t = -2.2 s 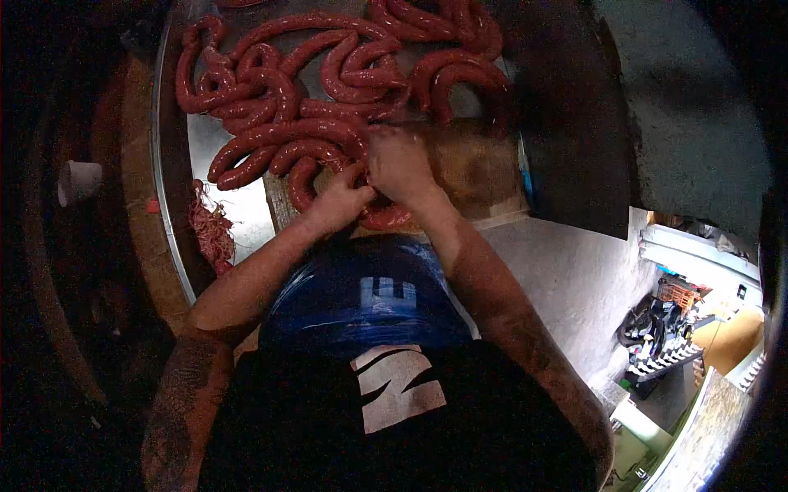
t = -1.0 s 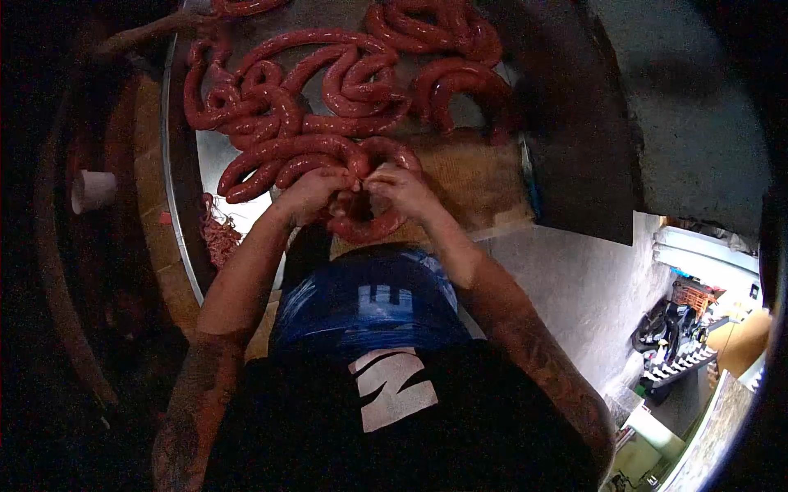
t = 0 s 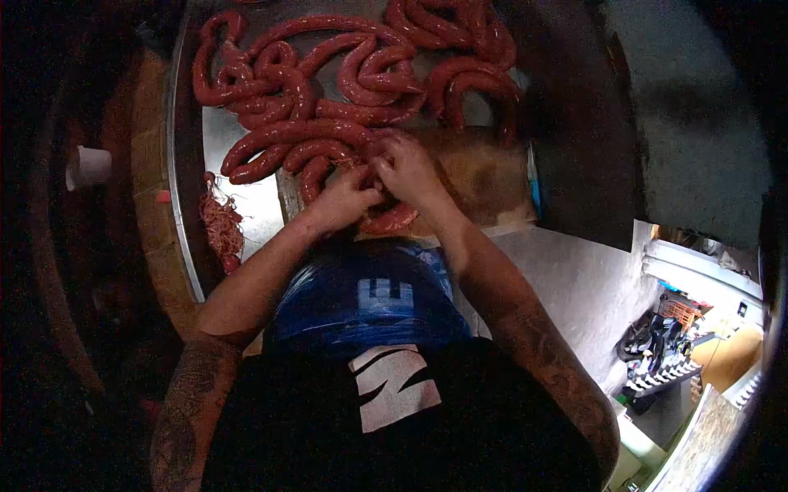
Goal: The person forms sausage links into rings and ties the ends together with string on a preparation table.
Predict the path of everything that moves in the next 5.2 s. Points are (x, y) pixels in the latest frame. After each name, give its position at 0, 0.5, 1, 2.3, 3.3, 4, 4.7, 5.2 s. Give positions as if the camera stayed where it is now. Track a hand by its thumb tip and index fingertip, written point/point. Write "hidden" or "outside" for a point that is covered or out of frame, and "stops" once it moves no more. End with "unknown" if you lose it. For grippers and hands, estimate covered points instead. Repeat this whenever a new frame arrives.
coiled red sausage link: (373, 207) (369, 204) (374, 202) (372, 175) (372, 175) (372, 175) (357, 175) (374, 174)
long red sausage link: (295, 132) (295, 132) (295, 132) (295, 132) (302, 116) (303, 105) (287, 118) (287, 118)
blue-handled knife: (534, 187) (534, 187) (534, 187) (371, 204) (444, 234) (480, 177) (521, 171) (521, 171)
left hand: (380, 192)/(382, 181) (374, 164)/(379, 171) (370, 167)/(373, 169) (343, 263)/(341, 256) (361, 118)/(372, 113) (359, 161)/(357, 140) (357, 190)/(358, 165) (394, 141)/(412, 150)
right hand: (375, 161)/(375, 149) (381, 168)/(373, 164) (417, 146)/(413, 145) (384, 224)/(367, 195) (453, 239)/(431, 200) (492, 200)/(484, 178) (423, 186)/(436, 157) (433, 153)/(445, 124)

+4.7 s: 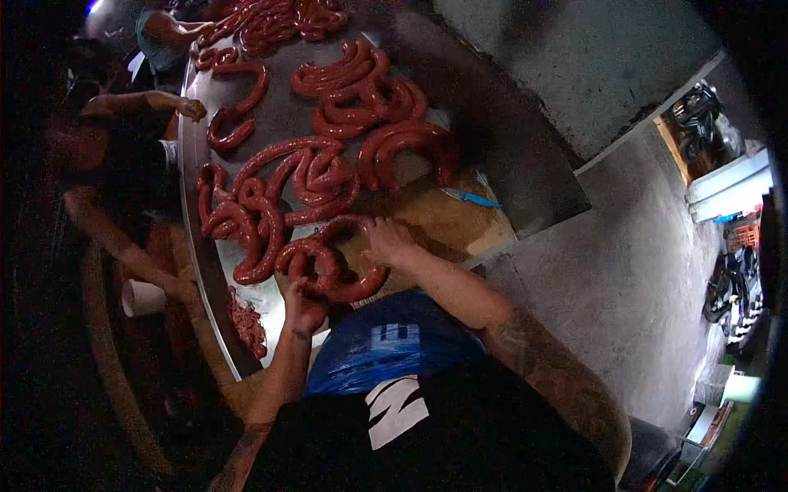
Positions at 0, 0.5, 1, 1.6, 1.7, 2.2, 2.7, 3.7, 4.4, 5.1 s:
coiled red sausage link: (332, 261) (340, 255) (386, 106) (373, 98) stops
long red sausage link: (268, 240) (268, 240) (268, 240) (268, 240) (268, 223) (282, 249) (267, 192) (340, 293) (359, 299) (359, 273)
left hand: (305, 269)/(305, 252) (300, 227)/(315, 228) (362, 52)/(381, 52) (305, 224)/(301, 222) (266, 234)/(259, 229) (236, 259)/(243, 256) (279, 245)/(274, 228) (315, 307)/(317, 292) (353, 316)/(350, 298) (361, 300)/(347, 295)
right hand: (365, 250)/(371, 223) (334, 224)/(342, 198) (471, 251)/(476, 240) (457, 231)/(450, 222) (444, 228)/(440, 218) (338, 273)/(337, 262) (322, 225)/(315, 239) (354, 229)/(356, 235) (355, 282)/(351, 259) (374, 273)/(363, 259)

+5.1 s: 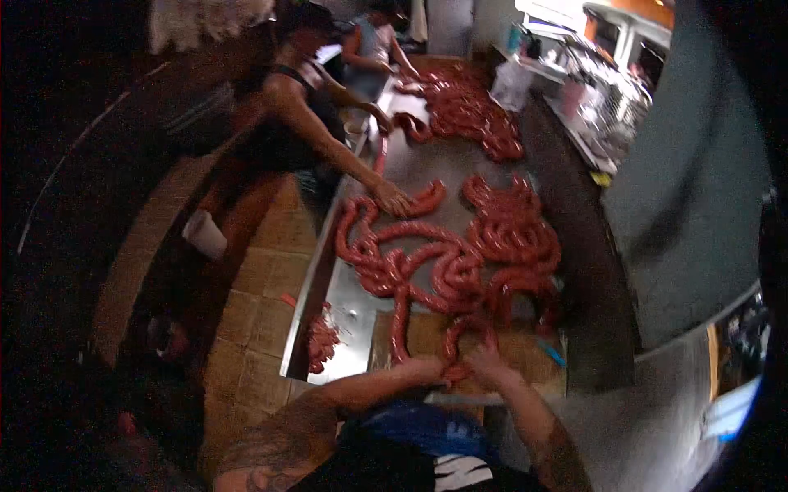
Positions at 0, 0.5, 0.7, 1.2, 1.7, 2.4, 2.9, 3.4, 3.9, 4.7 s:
length of white string: hidden hidden hidden (185, 52) (490, 377) (556, 380) (553, 380) (552, 381) (557, 393) (511, 412)
left hand: (448, 383)/(434, 374) (379, 232)/(380, 229) (187, 72)/(183, 62) (188, 67)/(195, 65) (504, 417)/(504, 414) (538, 312)/(534, 313) (507, 367)/(504, 359) (492, 381)/(479, 371) (479, 384)/(466, 383) (483, 376)/(474, 382)
right hand: (468, 369)/(465, 355) (504, 397)/(510, 387) (518, 406)/(523, 397) (520, 401)/(525, 393) (534, 392)/(536, 378) (547, 454)/(545, 460) (560, 383)/(557, 380) (559, 380)/(558, 376) (565, 395)/(563, 393) (536, 445)/(537, 443)

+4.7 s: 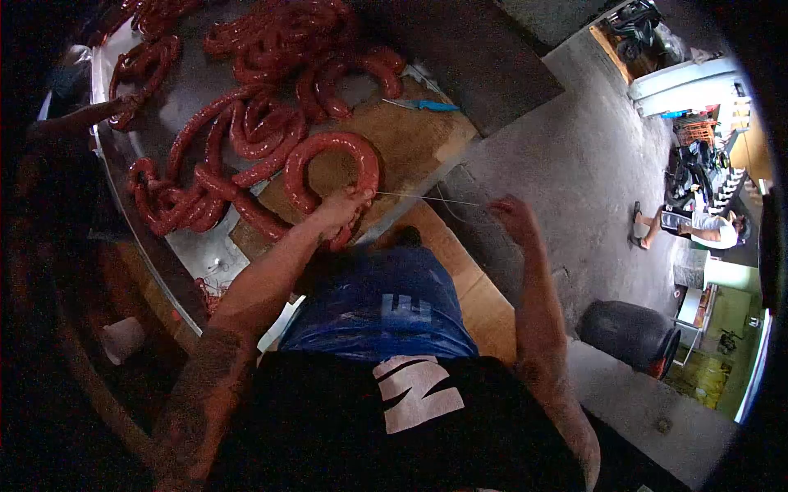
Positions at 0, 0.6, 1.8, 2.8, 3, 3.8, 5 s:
long red sausage link: (351, 209) (376, 198) (365, 205) (357, 206) (367, 201) (361, 186) (350, 194)
length of white string: (437, 200) (369, 205) (412, 193) (388, 192) (416, 190) (324, 179) (395, 212)
left hand: (370, 192)/(368, 205) (381, 192)/(381, 179) (375, 184)/(375, 192) (363, 186)/(367, 197) (371, 185)/(376, 194) (370, 179)/(374, 184) (366, 189)/(365, 192)
right hand: (496, 212)/(494, 208) (416, 211)/(409, 195) (526, 221)/(526, 225) (430, 162)/(431, 160) (494, 185)/(491, 189) (379, 171)/(365, 169) (444, 189)/(430, 179)

